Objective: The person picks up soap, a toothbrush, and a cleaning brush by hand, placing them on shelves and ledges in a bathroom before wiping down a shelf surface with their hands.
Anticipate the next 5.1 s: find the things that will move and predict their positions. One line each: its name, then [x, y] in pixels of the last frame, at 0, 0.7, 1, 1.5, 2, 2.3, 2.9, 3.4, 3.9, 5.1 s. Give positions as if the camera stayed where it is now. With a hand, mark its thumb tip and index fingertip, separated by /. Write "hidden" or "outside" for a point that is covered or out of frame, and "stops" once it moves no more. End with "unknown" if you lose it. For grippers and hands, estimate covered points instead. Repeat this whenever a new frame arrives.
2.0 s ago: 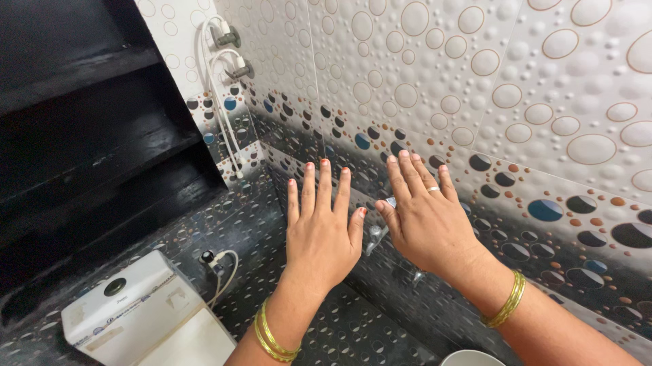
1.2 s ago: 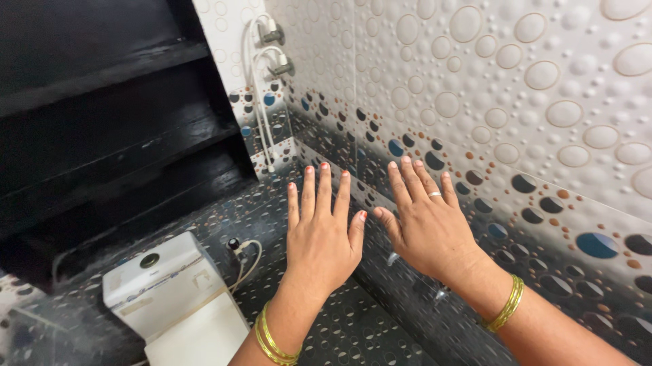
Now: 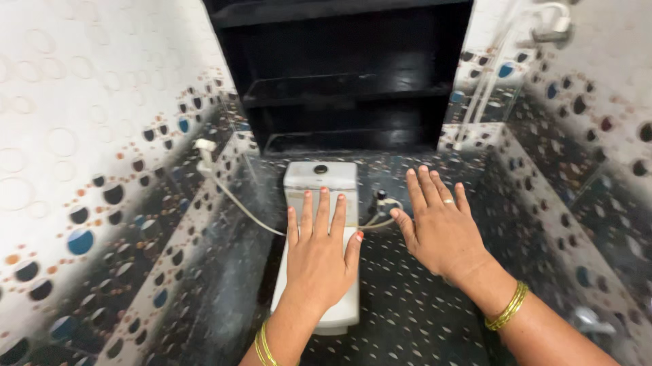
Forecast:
left hand: [358, 234]/[339, 195] [225, 222]/[202, 194] [207, 228]/[183, 203] [196, 247]/[175, 219] [185, 281]/[169, 252] [188, 272]/[177, 245] [203, 272]/[198, 242] [260, 271]/[259, 240] [346, 293]/[347, 258] [485, 298]/[507, 268]
right hand: [397, 213]/[414, 171] [262, 199]/[272, 163] [239, 208]/[246, 173] [223, 218]/[225, 189] [219, 239]/[220, 213] [215, 234]/[217, 210] [229, 246]/[237, 221] [273, 262]/[286, 236] [385, 272]/[402, 248] [528, 301]/[561, 287]

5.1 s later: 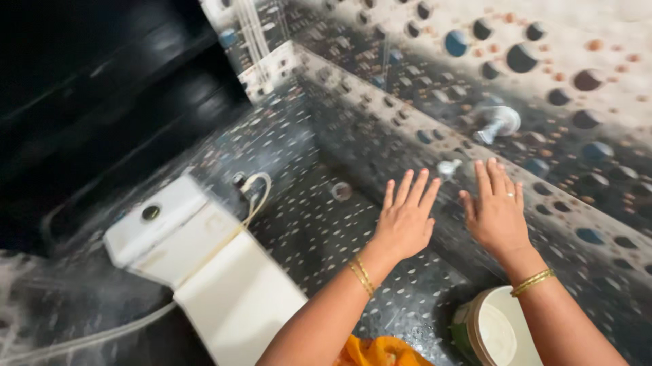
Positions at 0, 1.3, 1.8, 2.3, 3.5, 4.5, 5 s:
white plastic bucket: [497, 327] [497, 327] [497, 327] outside [435, 311] stops
chrome tap handle: hidden [614, 258] [614, 258] [614, 258] [549, 217] [530, 282] [530, 282]
left hand: [432, 223]/[435, 179] outside outside/[546, 357] outside [495, 277]/[511, 248] [510, 322]/[540, 293] outside
right hand: [463, 196]/[481, 162] outside outside outside [539, 212]/[562, 211] [546, 316]/[590, 309] outside

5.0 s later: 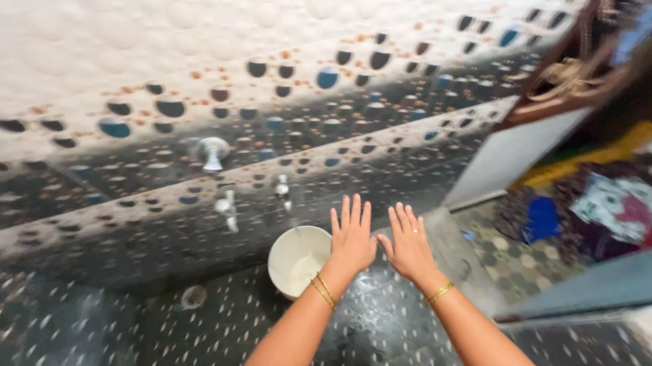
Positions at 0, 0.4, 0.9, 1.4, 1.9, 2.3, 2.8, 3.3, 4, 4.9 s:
left hand: [376, 239]/[366, 203] [452, 253]/[448, 212] [533, 274]/[535, 227] [618, 331]/outside outside outside outside outside outside outside
right hand: [380, 238]/[393, 209] [452, 254]/[473, 224] [532, 270]/[566, 241] [621, 327]/outside outside outside outside outside outside outside

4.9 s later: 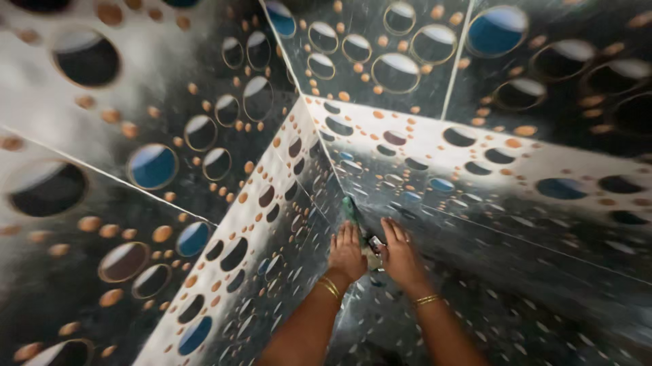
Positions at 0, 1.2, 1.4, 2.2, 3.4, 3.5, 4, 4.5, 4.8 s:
green-handled cleaning brush: [360, 228] [435, 244] [583, 341] hidden hidden hidden hidden hidden hidden
left hand: [366, 257]/[352, 223] [440, 235]/[433, 216] [565, 261]/[562, 224] unknown
right hand: [381, 244]/[385, 217] [416, 248]/[433, 228] [506, 268]/[534, 246] unknown

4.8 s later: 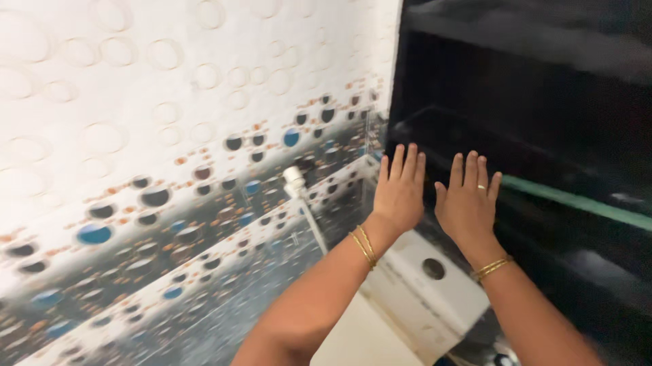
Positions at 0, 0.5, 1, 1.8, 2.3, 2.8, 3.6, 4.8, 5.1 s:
blue soap dish with yellow soap: outside outside outside outside outside outside outside [344, 169] [436, 126]
left hand: [418, 191]/[419, 153] [200, 261]/[182, 218] outside outside outside outside outside [347, 173]/[344, 151] [428, 157]/[408, 116]
right hand: [437, 187]/[460, 157] [213, 258]/[224, 215] outside outside outside outside outside [377, 211]/[392, 178] [450, 175]/[469, 152]

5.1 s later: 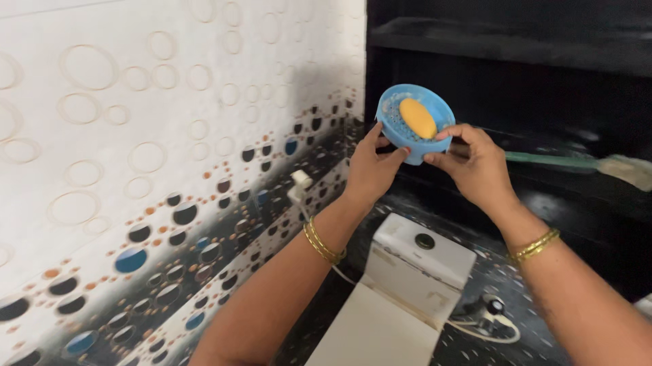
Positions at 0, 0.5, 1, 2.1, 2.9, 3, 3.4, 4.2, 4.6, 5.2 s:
blue soap dish with yellow soap: [416, 122] [553, 61] outside outside hidden hidden hidden hidden hidden hidden
left hand: [407, 149]/[381, 120] [535, 95]/[508, 66] [648, 96]/outside [559, 116]/[578, 72] [245, 212]/[227, 163] [205, 231]/[180, 179] [78, 328]/[17, 277] unknown
right hand: [428, 159]/[438, 139] [553, 94]/[571, 76] outside [571, 109]/[624, 59] [265, 197]/[279, 136] [226, 215]/[237, 152] [85, 292]/[79, 215] outside unknown

